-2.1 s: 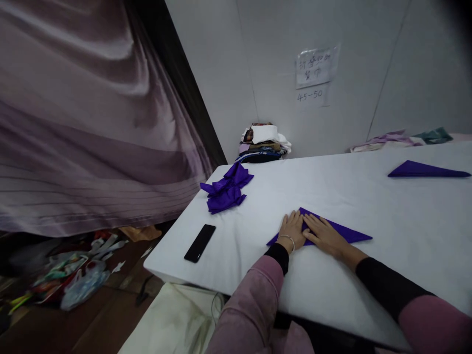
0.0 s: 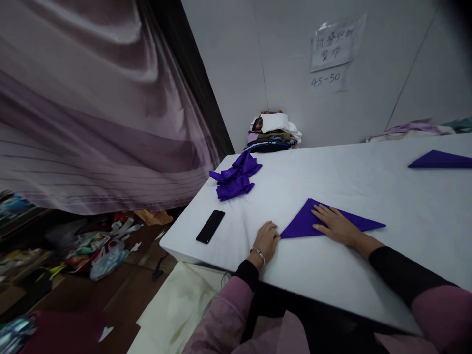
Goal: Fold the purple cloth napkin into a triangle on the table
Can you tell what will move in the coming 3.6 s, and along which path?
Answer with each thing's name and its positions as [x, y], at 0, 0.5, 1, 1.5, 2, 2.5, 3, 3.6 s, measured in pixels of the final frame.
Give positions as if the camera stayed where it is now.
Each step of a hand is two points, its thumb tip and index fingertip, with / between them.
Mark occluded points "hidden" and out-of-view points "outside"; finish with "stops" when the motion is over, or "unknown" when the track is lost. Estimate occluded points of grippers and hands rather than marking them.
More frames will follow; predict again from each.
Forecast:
left hand: [277, 237]/[280, 239] [276, 238]/[280, 239] [314, 263]/[309, 239] [330, 266]/[308, 233] [292, 250]/[281, 231] [280, 237]/[281, 237] [297, 232]/[300, 226] [323, 230]/[309, 212]

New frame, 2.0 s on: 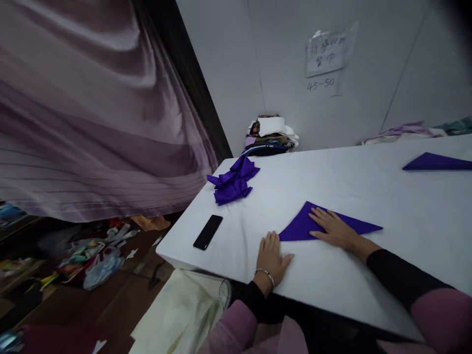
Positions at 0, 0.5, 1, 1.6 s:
left hand: [291, 254]/[280, 235] [278, 241]/[280, 242] [296, 235]/[299, 230] [322, 234]/[307, 215]

